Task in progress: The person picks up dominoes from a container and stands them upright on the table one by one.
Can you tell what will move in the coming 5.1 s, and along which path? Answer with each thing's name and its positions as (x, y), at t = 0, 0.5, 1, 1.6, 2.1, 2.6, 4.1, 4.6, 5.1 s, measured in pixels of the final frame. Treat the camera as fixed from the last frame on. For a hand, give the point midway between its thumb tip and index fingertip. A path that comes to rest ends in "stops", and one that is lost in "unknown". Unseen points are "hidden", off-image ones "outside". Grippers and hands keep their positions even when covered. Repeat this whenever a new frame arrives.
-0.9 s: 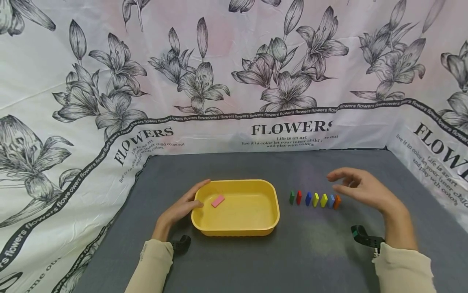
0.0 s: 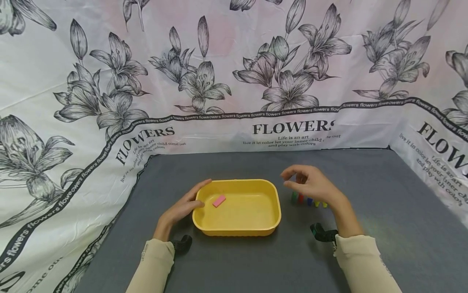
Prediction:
pink domino: (219, 201) (219, 201) (219, 201) (219, 201) (219, 201) (219, 201) (215, 205) (223, 206) (230, 201)
right hand: (286, 180) (262, 189) (245, 194) (231, 198) (225, 198) (221, 201) (219, 205) (224, 206) (230, 201)

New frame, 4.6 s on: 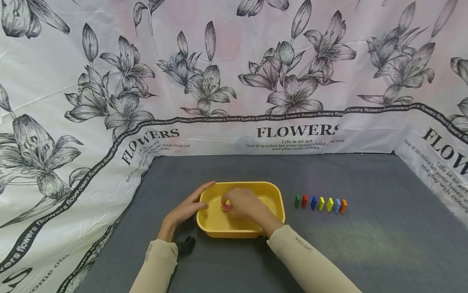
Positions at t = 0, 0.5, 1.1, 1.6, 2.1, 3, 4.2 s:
pink domino: (227, 208) (234, 203) (245, 195) (252, 191) (267, 186) (304, 181) (349, 182)
right hand: (228, 208) (234, 203) (246, 195) (254, 192) (268, 187) (306, 182) (350, 182)

